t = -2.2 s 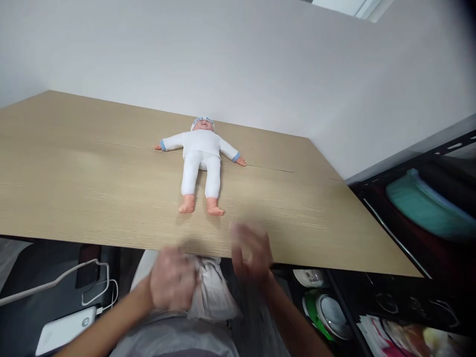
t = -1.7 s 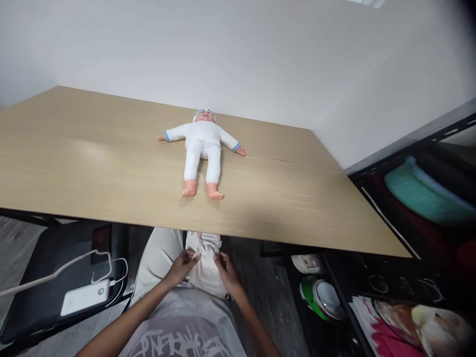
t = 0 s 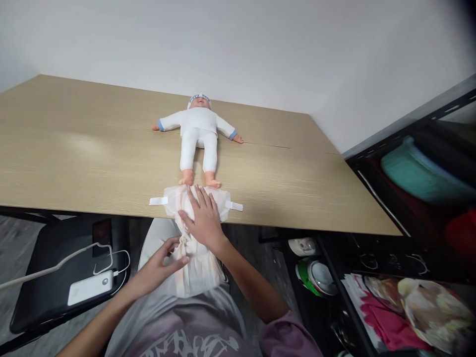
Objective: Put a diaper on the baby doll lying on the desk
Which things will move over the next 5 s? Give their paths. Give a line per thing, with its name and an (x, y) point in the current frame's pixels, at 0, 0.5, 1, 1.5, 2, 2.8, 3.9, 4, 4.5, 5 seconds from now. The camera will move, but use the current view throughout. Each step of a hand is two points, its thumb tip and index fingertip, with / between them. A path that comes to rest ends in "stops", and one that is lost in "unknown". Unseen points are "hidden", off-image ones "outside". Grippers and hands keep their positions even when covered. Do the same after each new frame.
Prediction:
baby doll in white outfit: (199, 130) (199, 130) (198, 129) (203, 123) (204, 117) (198, 129) (196, 129) (196, 129) (202, 130) (199, 142)
white disposable diaper: (195, 238) (191, 223) (191, 216) (198, 190) (199, 164) (199, 166) (197, 160) (197, 158) (202, 134) (198, 148)
left hand: (188, 256)/(186, 242) (184, 177)/(203, 156) (202, 175)/(211, 175) (221, 131)/(225, 121) (216, 126)/(220, 116) (199, 161)/(201, 149) (188, 183)/(188, 173) (187, 171)/(187, 169) (192, 112)/(191, 121) (188, 131)/(182, 139)
right hand: (179, 211)/(186, 188) (180, 211)/(188, 190) (180, 210)/(186, 189) (179, 171)/(185, 156) (187, 141)/(188, 135) (219, 158)/(211, 146) (209, 179)/(208, 170) (214, 168)/(210, 169) (214, 116)/(213, 127) (213, 135)/(215, 142)

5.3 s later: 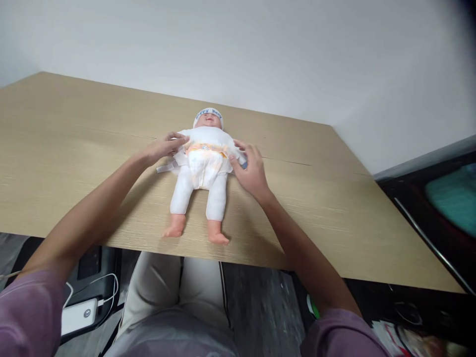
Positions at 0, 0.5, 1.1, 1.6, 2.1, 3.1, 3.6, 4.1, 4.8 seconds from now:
white disposable diaper: (205, 166) (206, 168) (204, 174) (203, 175) (204, 169) (195, 171) (198, 173) (199, 173) (201, 167)
left hand: (190, 141)/(186, 143) (212, 143)/(213, 136) (226, 170)/(226, 153) (225, 168)/(225, 153) (208, 147)/(209, 137) (172, 172)/(160, 174) (186, 148)/(182, 155) (194, 146)/(187, 148) (198, 183)/(196, 188)
right hand: (231, 156)/(231, 143) (238, 172)/(240, 172) (242, 166)/(244, 176) (219, 153)/(222, 158) (223, 169)/(217, 152) (189, 157)/(187, 148) (184, 159)/(183, 136) (194, 149)/(189, 132) (203, 198)/(200, 192)

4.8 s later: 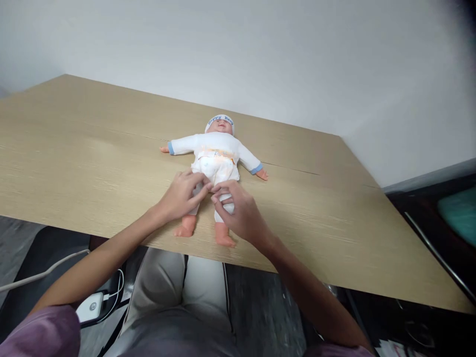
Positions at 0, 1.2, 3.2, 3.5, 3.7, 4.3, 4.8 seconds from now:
left hand: (211, 185)/(207, 190) (209, 181)/(197, 180) (210, 171)/(207, 178) (208, 171)/(207, 176) (209, 170)/(208, 174) (205, 174)/(201, 173) (191, 150)/(187, 140)
right hand: (215, 199)/(212, 193) (213, 187)/(219, 181) (216, 182)/(217, 186) (219, 180)/(217, 183) (220, 179)/(217, 182) (223, 186)/(225, 181) (247, 168)/(252, 154)

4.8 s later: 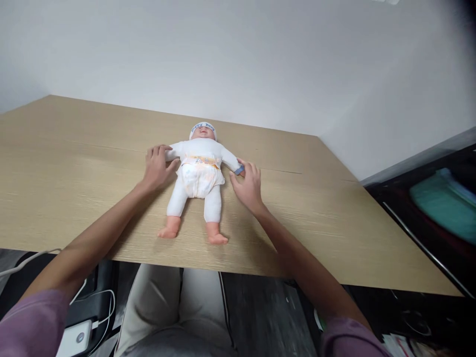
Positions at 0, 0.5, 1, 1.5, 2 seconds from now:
baby doll in white outfit: (200, 165) (214, 177) outside outside outside
white disposable diaper: (199, 178) (218, 189) outside outside outside
left hand: (177, 161)/(173, 152) (189, 166)/(178, 155) outside outside outside
right hand: (232, 174)/(235, 161) (229, 163)/(229, 156) (249, 322)/(226, 297) (215, 301)/(208, 286) (227, 334)/(224, 334)

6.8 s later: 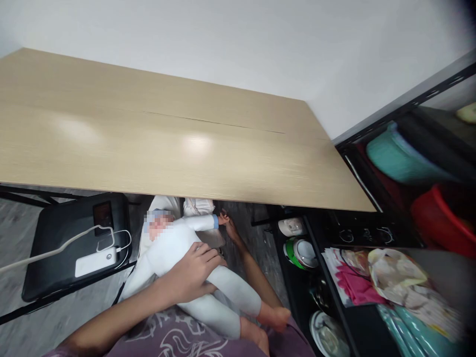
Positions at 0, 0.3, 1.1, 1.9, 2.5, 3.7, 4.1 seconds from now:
baby doll in white outfit: (190, 266) (192, 266) (184, 270) (205, 230) (198, 181) (196, 113) (196, 113)
left hand: (216, 284)/(224, 269) (215, 285)/(225, 268) (153, 272)/(146, 255) (170, 204)/(167, 183) (169, 161)/(161, 156) (172, 111)/(163, 101) (165, 115)/(158, 103)
right hand: (213, 213)/(215, 207) (228, 215)/(227, 204) (178, 230)/(181, 221) (229, 197)/(233, 186) (224, 167)/(228, 162) (221, 118)/(227, 112) (223, 120)/(227, 116)

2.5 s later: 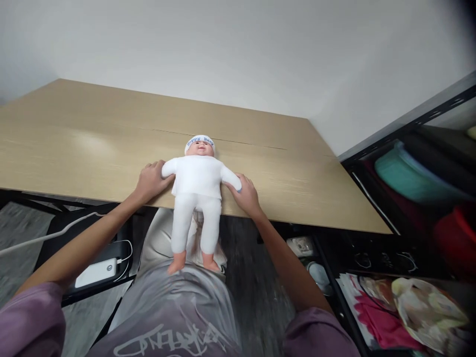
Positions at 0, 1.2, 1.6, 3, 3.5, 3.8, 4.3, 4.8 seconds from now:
baby doll in white outfit: (199, 194) (201, 131) stops
white disposable diaper: (196, 233) (196, 233) (196, 233) (196, 233) (196, 233) (202, 239) (212, 285) (193, 222)
left hand: (174, 174)/(167, 170) (179, 129)/(172, 120) (172, 132)/(167, 122) unknown
right hand: (226, 182)/(230, 177) (224, 135)/(230, 130) (227, 137)/(231, 133) (249, 141)/(246, 143) (219, 220)/(215, 221) (218, 239)/(219, 239) (219, 279)/(218, 263) (203, 236)/(204, 225)

